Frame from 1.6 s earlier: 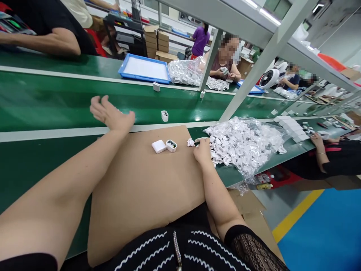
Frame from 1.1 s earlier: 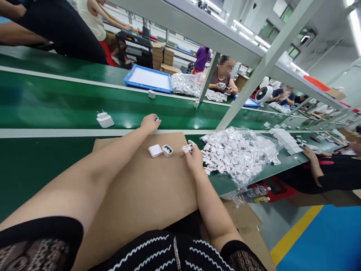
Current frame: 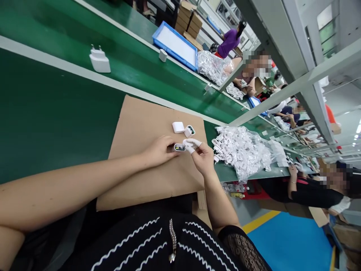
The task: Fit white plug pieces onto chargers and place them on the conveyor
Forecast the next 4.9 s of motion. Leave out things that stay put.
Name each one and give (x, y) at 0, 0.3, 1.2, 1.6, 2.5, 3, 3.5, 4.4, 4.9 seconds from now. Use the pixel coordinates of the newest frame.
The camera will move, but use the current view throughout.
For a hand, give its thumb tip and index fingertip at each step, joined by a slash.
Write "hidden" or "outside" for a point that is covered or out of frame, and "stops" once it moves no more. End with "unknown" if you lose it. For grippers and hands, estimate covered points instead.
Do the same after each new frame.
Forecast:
white charger body: (179, 148) (175, 148) (186, 147) (166, 130) (58, 42) stops
white charger body: (178, 127) (178, 127) (178, 127) (178, 127) (178, 129) (181, 150) stops
white plug piece: (188, 145) (179, 147) (189, 144) (181, 128) (155, 75) stops
white plug piece: hidden hidden hidden hidden (201, 146) (198, 153) (187, 145) (180, 146) (182, 146)
right hand: (186, 147)/(186, 140) (184, 147)/(179, 143) (191, 145)/(192, 136) (214, 146)/(210, 142) (196, 145)/(199, 141) (196, 151)/(195, 143) (188, 147)/(184, 143) (189, 150)/(182, 152) (187, 151)/(180, 150)

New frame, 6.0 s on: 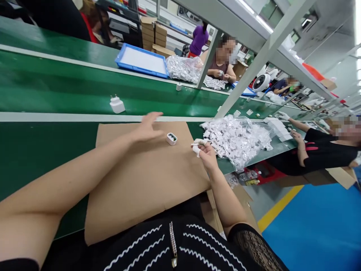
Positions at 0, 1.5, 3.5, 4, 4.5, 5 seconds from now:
white charger body: (171, 139) (164, 157) (162, 158) (159, 146) (144, 138) (127, 107)
white plug piece: (196, 147) (174, 152) (164, 155) (159, 143) (142, 133) (124, 102)
left hand: (166, 132)/(162, 115) (168, 167)/(165, 152) (167, 167)/(165, 155) (160, 154)/(155, 148) (150, 147)/(143, 141) (137, 114)/(129, 110)
right hand: (193, 147)/(196, 142) (173, 154)/(175, 148) (171, 159)/(163, 157) (201, 159)/(205, 152) (193, 150)/(192, 141) (195, 155)/(194, 145)

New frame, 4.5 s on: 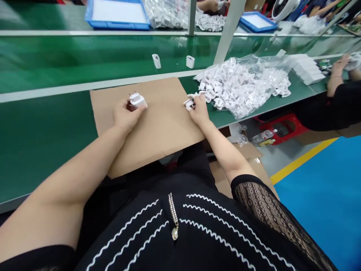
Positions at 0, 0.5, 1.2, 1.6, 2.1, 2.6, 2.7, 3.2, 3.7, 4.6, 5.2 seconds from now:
white charger body: (139, 102) (115, 73) (92, 69) (92, 69) (92, 69) (92, 69) (92, 69) (92, 69) (92, 69) (92, 69) hidden
white charger body: (156, 61) (156, 61) (155, 71) (154, 80) (132, 82) (115, 72) (110, 69) (104, 58) outside stops
white charger body: (190, 62) (190, 62) (190, 62) (190, 62) (190, 62) (190, 62) (190, 62) (190, 62) (190, 62) (158, 106) (155, 105)
white plug piece: (135, 97) (109, 65) (84, 61) (84, 61) (84, 61) (84, 61) (84, 61) (84, 61) (84, 61) hidden hidden
white plug piece: (189, 104) (192, 105) (195, 99) (184, 98) (159, 98) (157, 98) (157, 97) (158, 95) (89, 54) stops
white plug piece: hidden hidden hidden hidden hidden hidden hidden hidden (187, 87) (151, 85) (136, 90)
left hand: (145, 108)/(138, 104) (124, 75)/(115, 73) unknown
right hand: (190, 107)/(188, 97) (190, 109)/(189, 99) (192, 102)/(194, 98) (186, 102)/(184, 99) (169, 102)/(161, 104) (167, 99)/(162, 104) (167, 100)/(163, 104) (171, 99)/(165, 89) (196, 100)/(194, 93) (168, 99)/(170, 96) (162, 103)/(155, 100)

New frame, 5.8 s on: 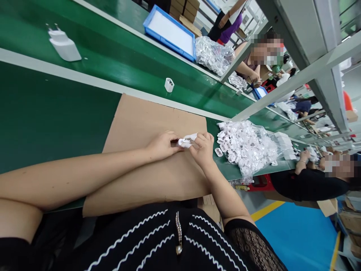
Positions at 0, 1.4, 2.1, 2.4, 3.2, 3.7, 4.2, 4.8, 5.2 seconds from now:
white charger body: (182, 143) (161, 82) (151, 84) stops
white charger body: (169, 85) (169, 85) (180, 121) (184, 147) (182, 148) (182, 148) (182, 148) (182, 148) (185, 151)
white plug piece: (186, 141) (162, 76) (156, 79) (156, 79) (156, 79) (156, 79) (156, 79) (156, 79) hidden
white plug piece: hidden (223, 154) (219, 159) (210, 156) (187, 147) (186, 146) (186, 142) (187, 145) (189, 150)
left hand: (185, 147)/(183, 144) (164, 86)/(157, 76) (182, 122)/(178, 116) (186, 155)/(188, 140) (186, 154)/(184, 151) (186, 154)/(184, 151) unknown
right hand: (189, 144)/(186, 142) (218, 154)/(218, 149) (204, 151)/(203, 145) (199, 151)/(200, 145) (193, 150)/(186, 149) (193, 151)/(187, 151) (195, 150)/(188, 145) (191, 150)/(187, 151) (190, 150)/(185, 148)

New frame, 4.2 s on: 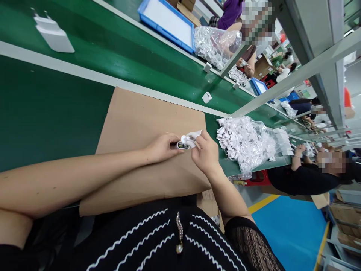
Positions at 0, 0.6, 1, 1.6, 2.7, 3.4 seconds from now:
white charger body: (181, 145) (182, 145) (184, 148) (171, 97) (139, 71) (139, 71)
white charger body: (207, 97) (207, 97) (207, 97) (207, 97) (194, 129) (189, 146)
white plug piece: (186, 139) (186, 143) (189, 147) (178, 93) (136, 62) (136, 62)
white plug piece: hidden hidden hidden hidden (211, 135) (202, 147)
right hand: (195, 147)/(187, 142) (191, 147)/(186, 148) (190, 147)/(184, 145) (217, 144)/(217, 139) (213, 139)/(213, 134) (199, 144)/(202, 138)

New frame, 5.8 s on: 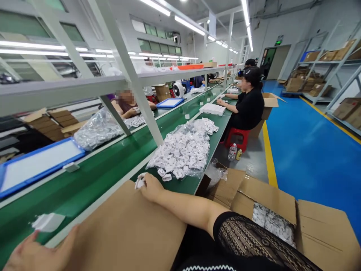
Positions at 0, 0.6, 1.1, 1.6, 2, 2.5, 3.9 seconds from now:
white plug piece: (139, 183) (134, 181) (132, 180) (133, 189) (121, 202) (104, 242) (111, 264)
clear bag of white plug pieces: (183, 148) (183, 148) (183, 148) (183, 148) (183, 148) (183, 148) (174, 150)
right hand: (141, 185)/(138, 179) (135, 175)/(134, 179) (134, 178)/(132, 176) (133, 187)/(129, 186) (122, 201)/(119, 199) (107, 245)/(107, 246) (179, 126)/(180, 129)

